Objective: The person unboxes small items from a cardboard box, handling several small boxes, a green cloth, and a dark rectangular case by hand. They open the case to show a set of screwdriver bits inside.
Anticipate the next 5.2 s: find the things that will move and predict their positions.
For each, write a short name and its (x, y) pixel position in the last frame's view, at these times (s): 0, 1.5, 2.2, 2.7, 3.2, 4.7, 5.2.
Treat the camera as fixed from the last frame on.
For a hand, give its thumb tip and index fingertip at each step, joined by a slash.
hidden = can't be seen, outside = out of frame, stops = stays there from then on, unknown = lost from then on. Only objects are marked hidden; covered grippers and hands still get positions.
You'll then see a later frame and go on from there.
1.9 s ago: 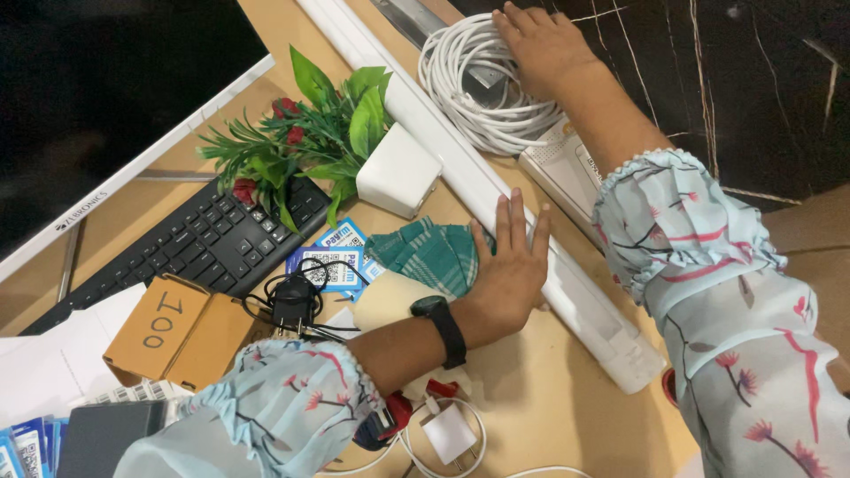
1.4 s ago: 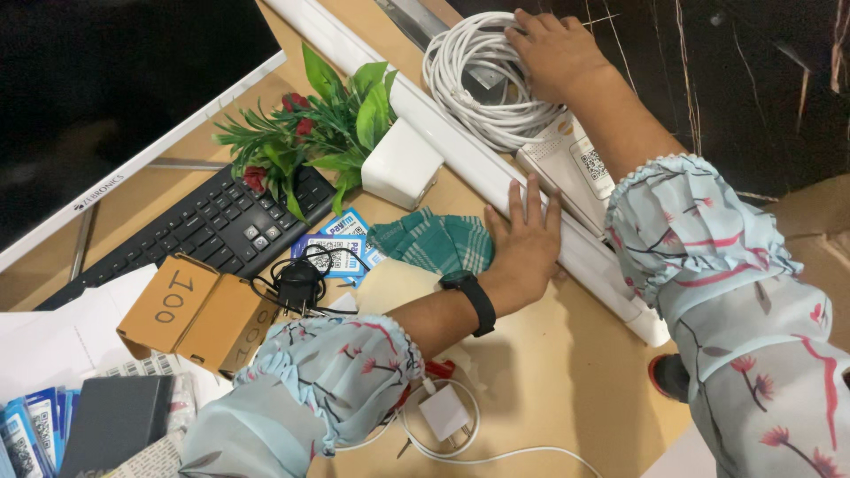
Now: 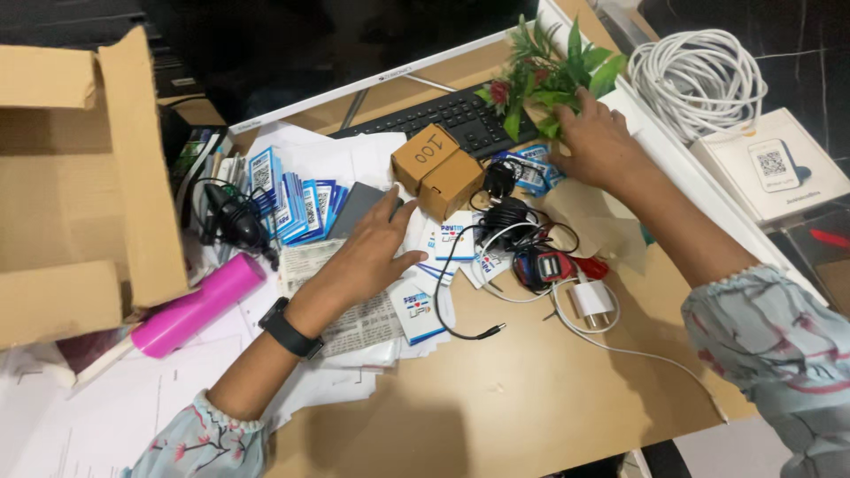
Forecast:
artificial plant in white pot: (564, 93) (590, 111) stops
large open cardboard box: (60, 186) (23, 205) (238, 217) (257, 222) (217, 235) stops
cream cloth roll: (598, 219) (598, 219) (598, 219) (602, 228) (632, 179) (242, 181) (257, 181)
left hand: (424, 259)/(410, 200) (165, 253)/(129, 240) (321, 279)/(299, 240) (384, 252)/(356, 192) (442, 258)/(411, 200) (241, 200)/(205, 171) (256, 190)/(252, 200)
right hand: (546, 162)/(558, 108) (439, 218)/(419, 166) (622, 216)/(637, 198) (608, 225)/(631, 193) (640, 193)/(638, 165) (302, 166)/(263, 155) (281, 238)/(298, 206)

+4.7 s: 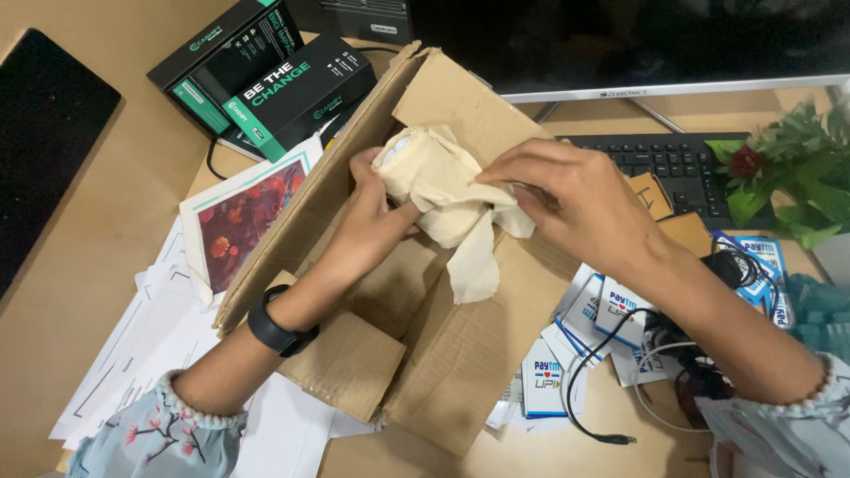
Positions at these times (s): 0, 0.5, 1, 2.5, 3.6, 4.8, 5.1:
cream cloth roll: (438, 186) (446, 184) (475, 146) (466, 172) stops
green checked cloth: (821, 312) (821, 312) (821, 312) (821, 312) outside (780, 294) outside
small brown box marked 100: (684, 235) (684, 235) (684, 235) (663, 232) (671, 247) (651, 253) (678, 269)
left hand: (421, 199)/(389, 152) (432, 188)/(415, 190) (470, 181)/(446, 129) (690, 321)/(695, 290) (685, 289)/(695, 234) (750, 324)/(687, 238) (811, 385)/(752, 261)
right hand: (520, 193)/(483, 170) (468, 270)/(492, 233) (502, 201)/(501, 154) outside outside outside outside

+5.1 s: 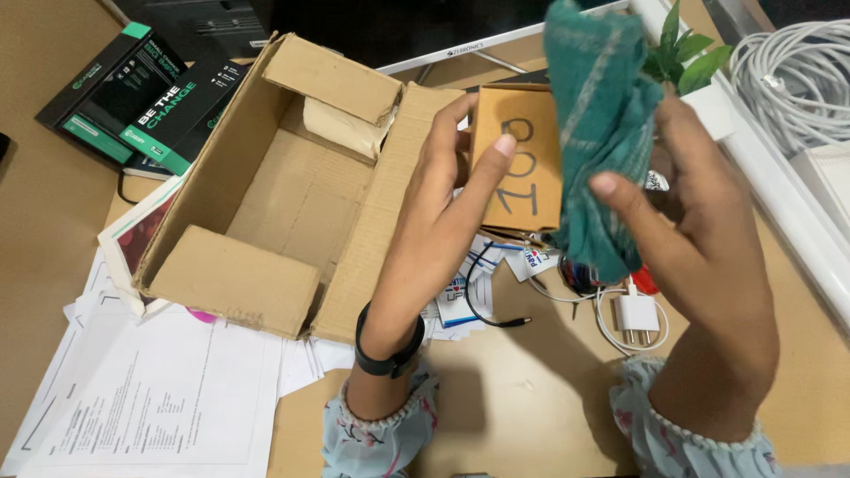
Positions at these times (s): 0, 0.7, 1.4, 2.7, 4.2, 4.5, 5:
green checked cloth: (600, 133) (609, 130) (591, 112) (604, 154) (578, 180) (602, 156) (541, 175)
small brown box marked 100: (515, 159) (550, 230) (558, 206) (537, 190) (498, 179) (516, 191) (448, 162)
left hand: (503, 147)/(482, 99) (562, 250)/(517, 149) (606, 261)/(488, 113) (532, 231)/(515, 139) (505, 158)/(439, 99) (542, 192)/(438, 93) (422, 147)/(391, 93)
right hand: (591, 182)/(612, 85) (633, 166)/(630, 95) (594, 179)/(587, 133) (622, 194)/(635, 123) (542, 222)/(541, 149) (573, 197)/(567, 163) (549, 231)/(554, 144)

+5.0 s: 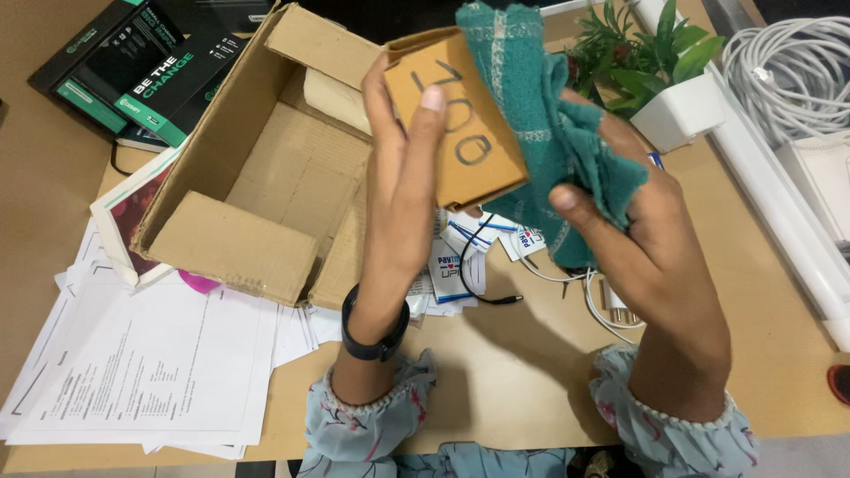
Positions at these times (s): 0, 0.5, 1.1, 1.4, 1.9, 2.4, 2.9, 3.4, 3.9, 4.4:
green checked cloth: (551, 133) (591, 125) (583, 109) (556, 127) (534, 168) (559, 125) (620, 83) (593, 126) (583, 162) (609, 104)
small brown box marked 100: (456, 122) (495, 133) (526, 159) (503, 178) (514, 187) (525, 197) (534, 172) (491, 139) (468, 135) (520, 168)
left hand: (431, 101)/(398, 49) (468, 121)/(459, 71) (546, 208)/(478, 64) (494, 188)/(478, 143) (510, 206)/(500, 155) (535, 239)/(501, 179) (558, 195)/(524, 114) (497, 125)/(458, 78) (475, 113)/(426, 66) (512, 145)/(499, 94)
right hand: (555, 192)/(563, 104) (575, 187)/(597, 100) (601, 152)/(607, 80) (616, 190)/(572, 108) (587, 217)/(539, 145) (628, 190)/(587, 108) (595, 144)/(585, 101) (564, 174)/(584, 98) (575, 209)/(599, 138) (598, 139)/(580, 110)

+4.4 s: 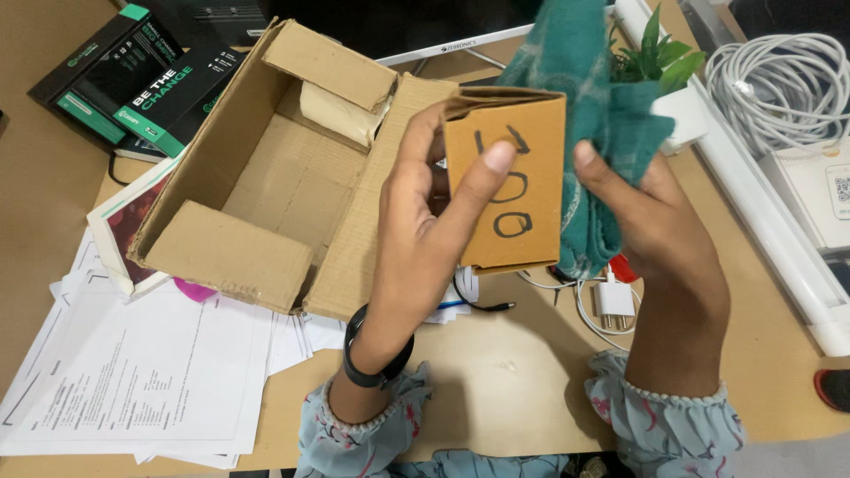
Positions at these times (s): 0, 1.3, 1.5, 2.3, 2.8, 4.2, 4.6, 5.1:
green checked cloth: (591, 119) (619, 118) (578, 142) (546, 174) (582, 178) (534, 204) (530, 189) (530, 152)
small brown box marked 100: (507, 181) (527, 174) (483, 151) (446, 139) (514, 184) (455, 120) (423, 98) (314, 100)
left hand: (499, 159)/(486, 110) (546, 192)/(491, 125) (505, 156)/(461, 119) (457, 142)/(432, 94) (525, 176)/(460, 112) (480, 175)/(388, 98) (482, 143)/(356, 83) (339, 94)/(263, 77)
right hand: (581, 153)/(565, 125) (587, 144)/(641, 72) (561, 191)/(599, 114) (549, 227)/(569, 157) (567, 164)/(551, 129) (546, 173)/(530, 159) (551, 174)/(536, 151) (534, 169)/(557, 98)

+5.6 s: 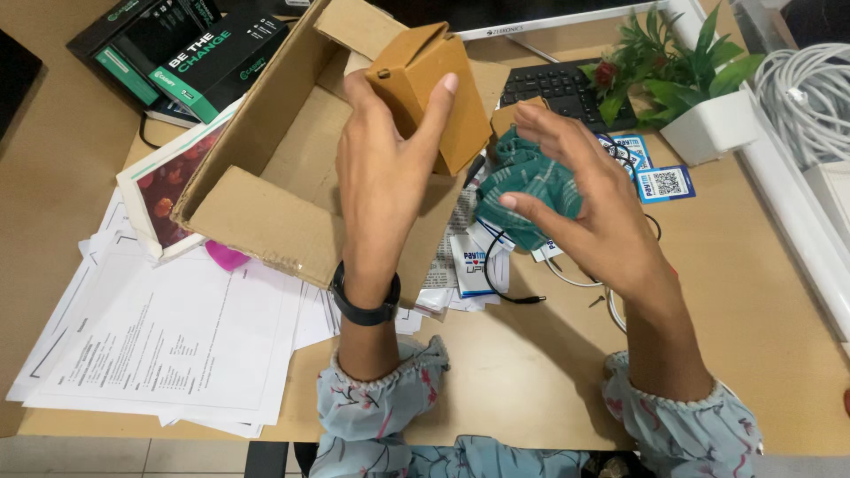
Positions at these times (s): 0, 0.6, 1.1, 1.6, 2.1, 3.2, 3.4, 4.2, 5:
small brown box marked 100: (432, 100) (408, 102) (336, 131) (348, 99) (343, 113) (374, 120) (374, 120) (374, 120) hidden
small brown box marked 100: (518, 117) (518, 117) (518, 117) (518, 117) (518, 117) (519, 123) (515, 126) (593, 157) (398, 122)
left hand: (448, 81)/(379, 76) (436, 91)/(378, 104) (280, 105)/(271, 114) (291, 128)/(288, 140) (296, 126)/(294, 136) (446, 122)/(437, 106) (473, 136)/(460, 117) (589, 219)/(532, 60) (437, 129)/(341, 48)
right hand: (505, 201)/(523, 106) (428, 155)/(448, 44) (356, 164)/(338, 75) (384, 119)/(350, 51) (379, 133)/(335, 63) (496, 156)/(561, 82) (493, 153)/(560, 82) (629, 202)/(597, 60) (522, 252)/(498, 171)

